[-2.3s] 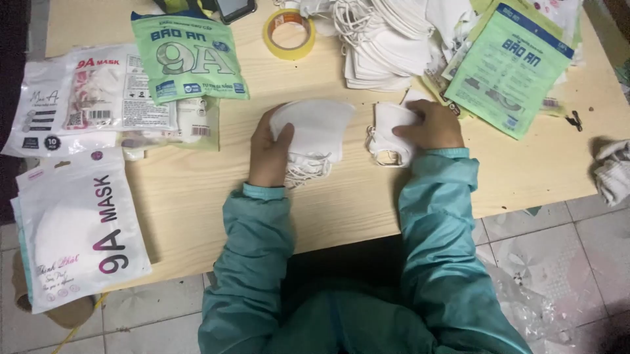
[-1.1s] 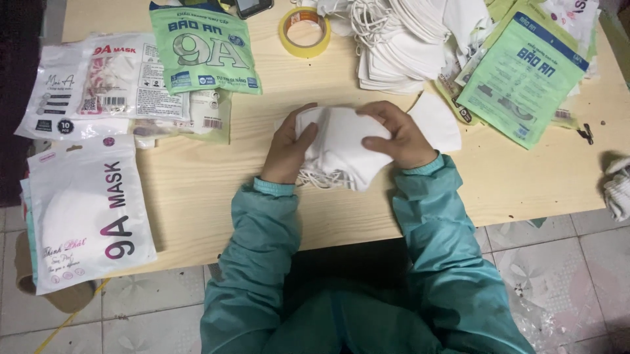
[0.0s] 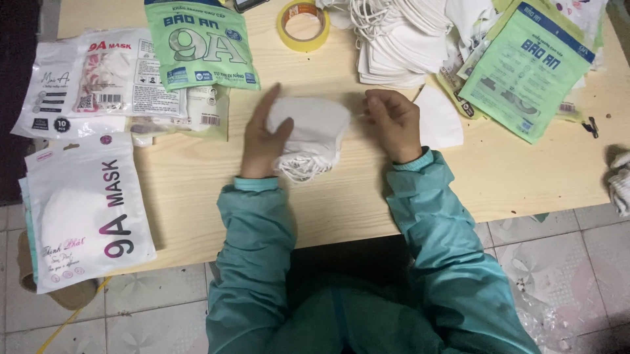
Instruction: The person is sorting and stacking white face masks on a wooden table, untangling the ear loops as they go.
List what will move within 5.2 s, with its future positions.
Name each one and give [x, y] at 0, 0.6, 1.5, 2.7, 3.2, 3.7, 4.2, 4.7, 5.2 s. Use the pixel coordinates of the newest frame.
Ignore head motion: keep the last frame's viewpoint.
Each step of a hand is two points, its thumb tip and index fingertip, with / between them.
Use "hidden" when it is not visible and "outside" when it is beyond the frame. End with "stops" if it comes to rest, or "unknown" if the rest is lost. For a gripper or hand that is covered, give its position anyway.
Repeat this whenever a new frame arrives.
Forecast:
stack of white face masks: [311, 130] [333, 131] [366, 88] [354, 76] stops
bunch of white face masks: hidden hidden hidden [327, 131] [312, 119] [307, 131] [333, 138] [318, 132] [312, 126]
white face mask: hidden hidden hidden hidden [378, 92] [343, 136] [337, 139] hidden hidden
left hand: [290, 122]/[275, 85] [308, 123]/[275, 79] [299, 111]/[294, 96] [303, 112]/[310, 101] [281, 107]/[287, 99] [302, 112]/[310, 102] [309, 117]/[319, 108] [291, 111]/[303, 105] [283, 109]/[294, 105]
right hand: [372, 98]/[368, 92] [320, 142]/[330, 93] [394, 89]/[401, 71] [377, 97]/[399, 66] [403, 79]/[410, 78] [358, 112]/[365, 104] [347, 116]/[353, 110] [382, 97]/[400, 69] [394, 85]/[397, 79]

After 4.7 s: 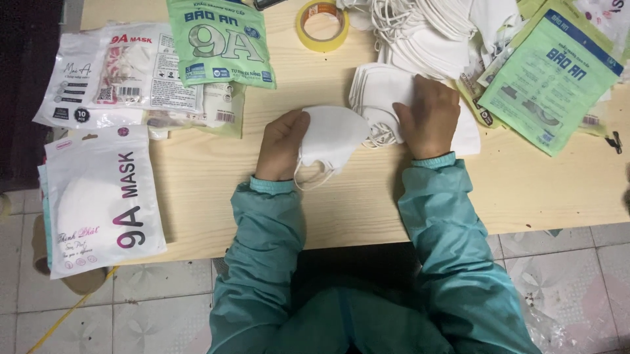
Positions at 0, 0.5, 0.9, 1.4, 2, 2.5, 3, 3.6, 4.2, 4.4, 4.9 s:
bunch of white face masks: [331, 137] [324, 130] [325, 129] [316, 136] [342, 145] [333, 140] [328, 133] [336, 145] [339, 150] [338, 155] [333, 138]
white face mask: hidden hidden [390, 99] [355, 140] [347, 143] hidden hidden hidden hidden hidden hidden
white face mask: hidden hidden hidden hidden hidden hidden [396, 100] [346, 142] hidden hidden hidden
left hand: [305, 114]/[316, 109] [296, 112]/[307, 108] [294, 113]/[306, 109] [309, 115]/[321, 110] [330, 129]/[336, 114] [311, 119]/[317, 108] [303, 116]/[310, 107] [316, 117]/[325, 109] [326, 127]/[334, 118] [332, 130]/[340, 124] [301, 114]/[307, 105]
right hand: [396, 103]/[416, 75] [409, 91]/[413, 85] [414, 88]/[414, 85] [375, 116]/[381, 108] [362, 121]/[365, 115] [402, 98]/[424, 73] [425, 88]/[432, 85] [363, 123]/[368, 117] [347, 132]/[355, 111] [352, 131]/[349, 126] [402, 106]/[426, 75]

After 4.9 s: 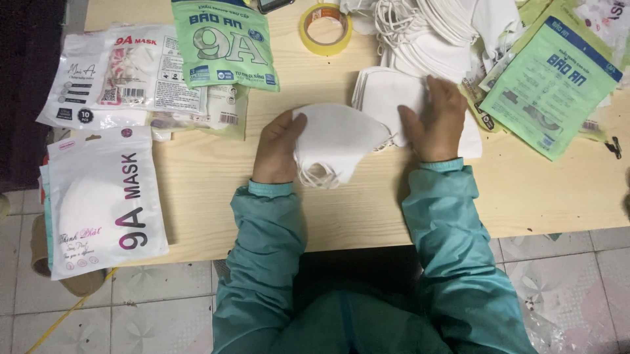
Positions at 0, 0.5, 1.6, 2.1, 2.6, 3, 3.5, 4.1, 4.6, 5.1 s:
white face mask: hidden hidden [388, 121] [344, 141] hidden hidden hidden hidden hidden hidden
white face mask: hidden hidden hidden hidden hidden hidden hidden [399, 104] [351, 143] [346, 147]
left hand: [303, 115]/[310, 106] [307, 114]/[315, 105] [308, 114]/[315, 104] [314, 115]/[324, 105] [320, 121]/[324, 107] [318, 122]/[321, 108] [316, 121]/[320, 108] [311, 118]/[316, 105] [316, 119]/[323, 105] [327, 127]/[331, 113]
right hand: [403, 108]/[428, 78] [407, 104]/[421, 79] [412, 104]/[422, 99] [361, 124]/[367, 117] [389, 101]/[395, 92] [400, 108]/[423, 80] [406, 100]/[424, 76] [420, 91]/[429, 94] [358, 130]/[367, 117] [351, 135]/[358, 125]

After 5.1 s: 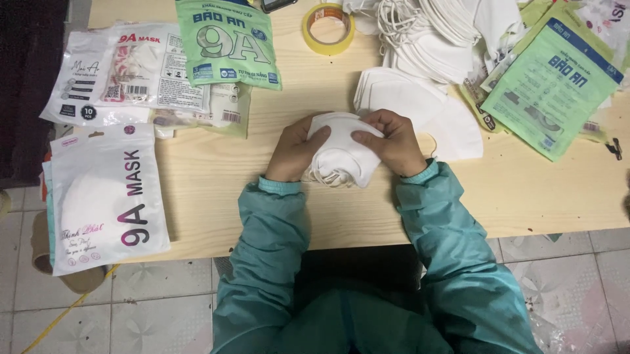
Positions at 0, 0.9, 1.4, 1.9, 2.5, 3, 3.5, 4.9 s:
bunch of white face masks: [341, 148] [340, 142] [337, 151] [340, 150] [328, 153] [342, 153] stops
white face mask: hidden [402, 100] [349, 148] hidden hidden hidden hidden hidden
white face mask: hidden hidden hidden hidden [371, 141] [351, 147] hidden hidden
white face mask: hidden hidden hidden hidden hidden hidden [392, 101] [354, 144]
left hand: [329, 126]/[333, 112] [315, 128]/[331, 121] [333, 124]/[334, 119] [324, 123]/[327, 126] [323, 122]/[326, 123] [330, 127]/[332, 125] stops
right hand: [352, 135]/[360, 125] [436, 89]/[443, 90] [359, 131]/[365, 123] [390, 113]/[413, 87] [375, 125]/[383, 115] [360, 131]/[364, 128] [401, 105]/[426, 76] [370, 125]/[377, 118]

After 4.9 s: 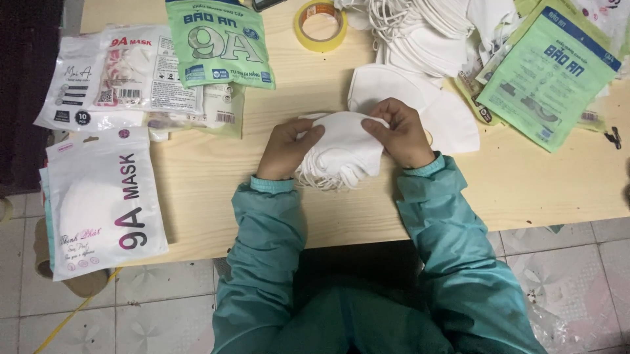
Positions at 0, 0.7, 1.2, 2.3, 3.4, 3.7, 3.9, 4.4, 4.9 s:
bunch of white face masks: [337, 149] [338, 150] [330, 135] [337, 141] [338, 141] stops
white face mask: hidden [386, 94] [419, 73] hidden hidden hidden hidden hidden hidden
white face mask: hidden hidden hidden [385, 87] [346, 132] [347, 130] hidden hidden hidden
white face mask: hidden hidden hidden hidden hidden hidden hidden [396, 97] [414, 84]
left hand: [321, 125]/[324, 123] [321, 128]/[320, 129] [302, 111]/[310, 100] [312, 123]/[321, 110] [311, 115]/[316, 107] [314, 117]/[320, 111] [321, 120]/[325, 111] [320, 121]/[326, 107] [319, 123]/[326, 115]
right hand: [364, 122]/[371, 114] [400, 99]/[412, 89] [458, 85]/[457, 72] [393, 100]/[427, 67] [378, 108]/[380, 102] [378, 111]/[376, 106] [374, 108]/[380, 103] [409, 102]/[426, 83] [455, 83]/[459, 75]

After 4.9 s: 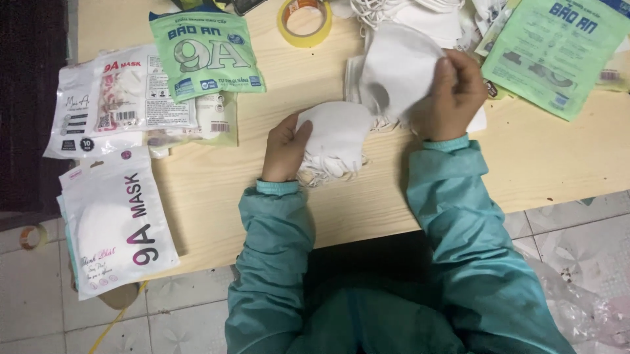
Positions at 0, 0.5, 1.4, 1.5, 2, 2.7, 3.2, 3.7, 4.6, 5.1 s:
bunch of white face masks: [335, 136] [335, 139] [333, 135] [333, 136] [323, 143] [328, 132] [332, 133] [322, 147] [333, 140] [333, 140]
white face mask: [400, 69] [341, 129] hidden hidden hidden hidden hidden hidden hidden hidden
white face mask: hidden hidden hidden [384, 86] [359, 117] [334, 120] hidden hidden hidden hidden
white face mask: hidden hidden hidden hidden hidden hidden [383, 83] [357, 114] [336, 132] hidden
left hand: [309, 122]/[316, 112] [308, 115]/[314, 105] [308, 120]/[312, 103] [308, 120]/[311, 103] [304, 115]/[310, 103] [298, 115]/[301, 104] [309, 127]/[301, 96] [309, 124]/[313, 114] [306, 121]/[306, 135] [307, 123]/[311, 122]
right hand: [443, 61]/[447, 53] [365, 104]/[363, 100] [405, 80]/[409, 66] [410, 78]/[410, 65] [379, 89]/[382, 81] [393, 78]/[395, 71] [407, 80]/[412, 64] [380, 97]/[385, 91] [391, 83]/[411, 59] [404, 76]/[406, 68]

